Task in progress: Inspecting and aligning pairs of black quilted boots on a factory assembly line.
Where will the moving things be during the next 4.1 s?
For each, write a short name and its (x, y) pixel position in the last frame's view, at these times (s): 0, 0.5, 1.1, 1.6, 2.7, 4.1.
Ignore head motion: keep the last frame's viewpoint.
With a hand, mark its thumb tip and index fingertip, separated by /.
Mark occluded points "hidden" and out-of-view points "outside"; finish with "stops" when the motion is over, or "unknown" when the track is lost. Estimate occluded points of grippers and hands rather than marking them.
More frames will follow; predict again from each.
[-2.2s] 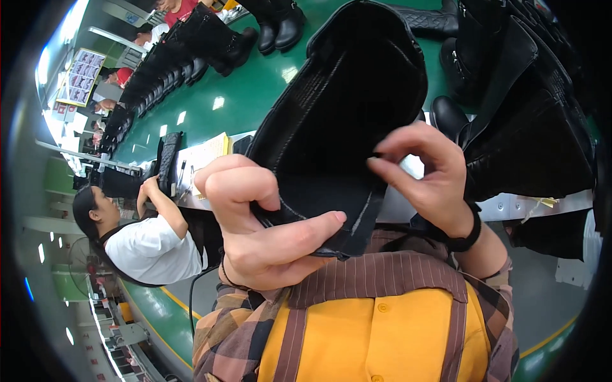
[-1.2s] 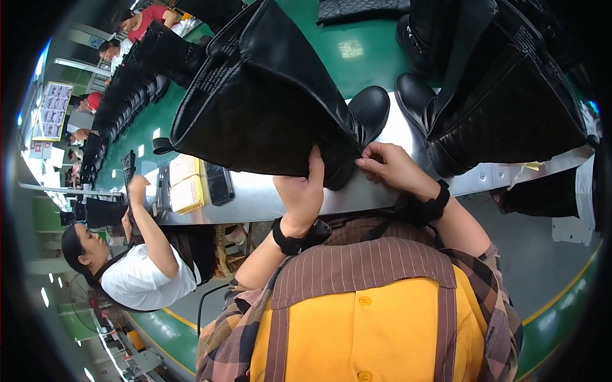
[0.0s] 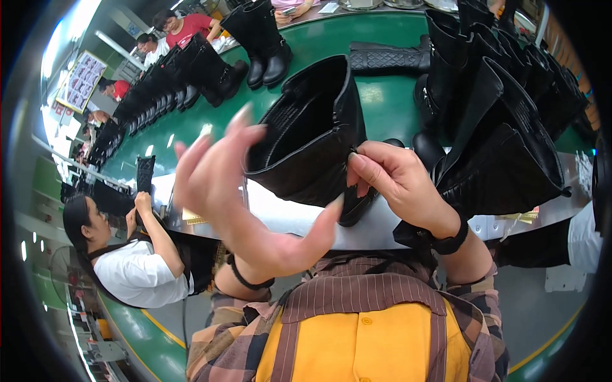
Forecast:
black quilted boot: (316, 143) (317, 115) (316, 149) (306, 148) (306, 148) (299, 192)
black quilted boot: (492, 158) (492, 158) (492, 158) (492, 158) (474, 153) (430, 188)
left hand: (318, 217)/(197, 156) (319, 160)/(346, 124) (364, 218)/(350, 192) (327, 213)/(298, 211) (414, 206)/(421, 207) (361, 194)/(368, 188)
right hand: (354, 162)/(355, 179) (349, 172)/(353, 180) (366, 160)/(369, 196) (451, 236)/(471, 226) (435, 222)/(442, 192) (387, 200)/(393, 166)

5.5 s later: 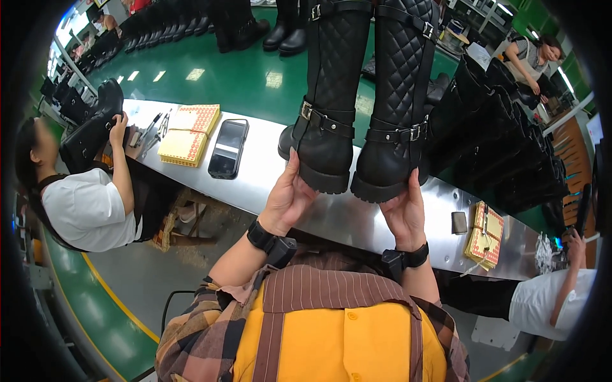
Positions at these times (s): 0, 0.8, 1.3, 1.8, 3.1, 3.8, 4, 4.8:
black quilted boot: (330, 95) (351, 92) (425, 194) (389, 127) (340, 2) (328, 21) stops
black quilted boot: (400, 100) (415, 106) (445, 231) (448, 131) outside (360, 26) stops
black quilted boot: (457, 110) (457, 110) (457, 110) (457, 110) (457, 110) (457, 110) (457, 110) (443, 137)
black quilted boot: hidden hidden hidden hidden hidden (470, 114) (470, 114) (472, 166)
left hand: (290, 151)/(315, 145) (300, 157)/(336, 157) (355, 180)/(372, 188) (389, 220)/(397, 187) (350, 15)/(335, 13) (345, 83)/(346, 81) (381, 129)/(387, 123) (450, 209)/(446, 156)
right hand: (417, 171)/(393, 157) (402, 185)/(377, 169) (408, 223)/(402, 190) (398, 203)/(406, 192) (391, 250)/(395, 244) (395, 243)/(400, 241) (396, 239)/(402, 235) (393, 218)/(427, 181)

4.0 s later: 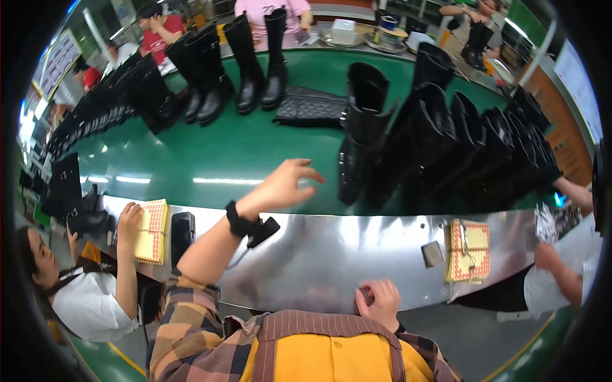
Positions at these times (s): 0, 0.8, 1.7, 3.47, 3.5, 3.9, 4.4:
black quilted boot: (361, 134) (368, 207) (304, 282) (265, 240) (261, 242) (253, 255) (264, 226)
black quilted boot: (406, 148) (414, 222) (432, 250) stops
left hand: (313, 192)/(320, 180) (390, 281)/(372, 231) (311, 321)/(289, 280) (297, 286)/(292, 277) (297, 285)/(291, 277) (298, 286)/(287, 270) (294, 272)/(266, 251)
right hand: (362, 291)/(366, 287) (342, 285)/(372, 240) (364, 320)/(371, 305) (301, 272)/(299, 290) (301, 272)/(299, 291) (293, 279)/(290, 302) (370, 336)/(394, 327)

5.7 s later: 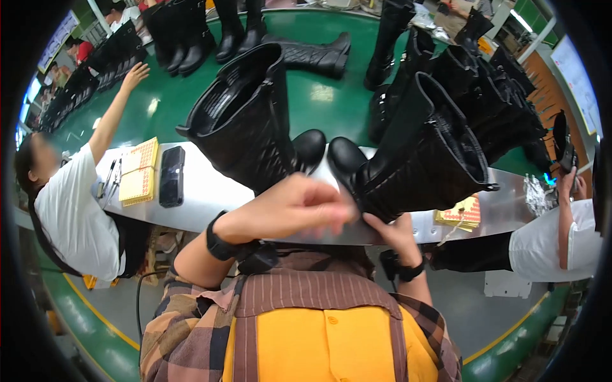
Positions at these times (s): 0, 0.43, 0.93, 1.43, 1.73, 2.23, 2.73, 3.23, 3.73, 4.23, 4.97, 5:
black quilted boot: (253, 134) (260, 131) (258, 156) (352, 188) (363, 220) (288, 104) (264, 107) (269, 101) (346, 150) (355, 118) (295, 152) (295, 152)
black quilted boot: (411, 158) (410, 158) (404, 182) (416, 216) (414, 214) (352, 109) (335, 102) (342, 92) (394, 172) (399, 158) (340, 148) (340, 148)
left hand: (346, 218)/(343, 222) (294, 192)/(283, 171) (289, 179)/(303, 168) (278, 169)/(285, 147) (287, 163)/(309, 161) (246, 165)/(278, 157) (230, 172)/(257, 160) (235, 174)/(262, 163) (266, 173)/(287, 172) (279, 184)/(255, 145) (298, 237)/(258, 156) (293, 231)/(254, 151)
right hand: (368, 216)/(376, 196) (353, 215)/(362, 192) (373, 209)/(354, 188) (345, 204)/(349, 180) (361, 196)/(349, 174) (377, 176)/(346, 163) (360, 173)/(335, 162) (361, 173)/(338, 161) (344, 224)/(342, 167) (327, 175)/(334, 155) (334, 224)/(378, 179) (333, 220)/(380, 174)

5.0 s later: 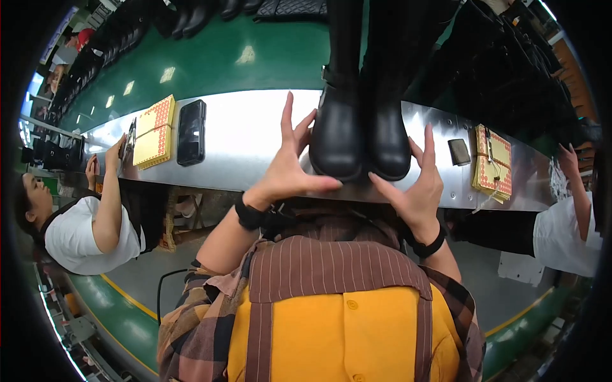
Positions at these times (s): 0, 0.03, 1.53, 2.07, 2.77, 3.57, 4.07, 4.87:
black quilted boot: (341, 95) (341, 95) (389, 75) (365, 71) (318, 49) outside outside outside
black quilted boot: (387, 95) (387, 95) (387, 95) (414, 93) (357, 61) outside outside outside
left hand: (342, 191)/(295, 101) (337, 184)/(290, 96) (386, 160)/(384, 125) (402, 141)/(376, 99) (353, 76)/(343, 79) outside (352, 83)/(343, 72) (324, 179)/(318, 141)
right hand: (378, 178)/(427, 132) (378, 174)/(430, 127) (410, 159)/(423, 135) (364, 192)/(400, 144) (411, 179)/(414, 176) (415, 180)/(420, 174) (413, 178)/(422, 187) (424, 167)/(430, 182)

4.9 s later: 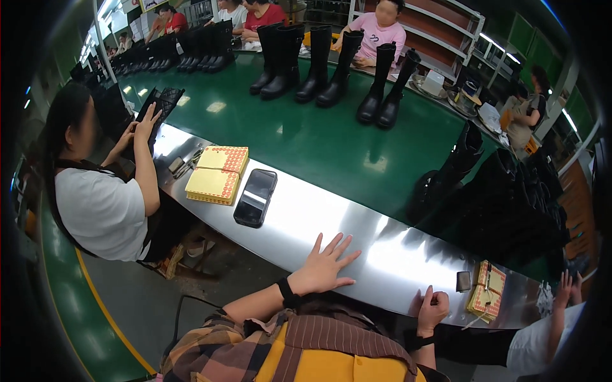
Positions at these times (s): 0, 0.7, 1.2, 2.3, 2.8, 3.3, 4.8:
pair of black quilted boots: (454, 186) (454, 186) (454, 186) (454, 186) (438, 162) (319, 119) (336, 122)
black quilted boot: hidden hidden (487, 202) (487, 202) (487, 202) (487, 202) (373, 179)
black quilted boot: hidden hidden (508, 218) (508, 218) (508, 218) (508, 218) (471, 242)
left hand: (353, 281)/(359, 250) (349, 281)/(357, 252) (345, 274)/(351, 248) (441, 224)/(439, 184) (435, 166)/(429, 158) (316, 119)/(305, 117) (389, 225)/(388, 210)
right hand: (431, 289)/(432, 301) (431, 290)/(430, 302) (421, 288)/(421, 300) (416, 290)/(418, 300) (420, 291)/(421, 302) (420, 293)/(421, 303) (499, 254)/(514, 229)

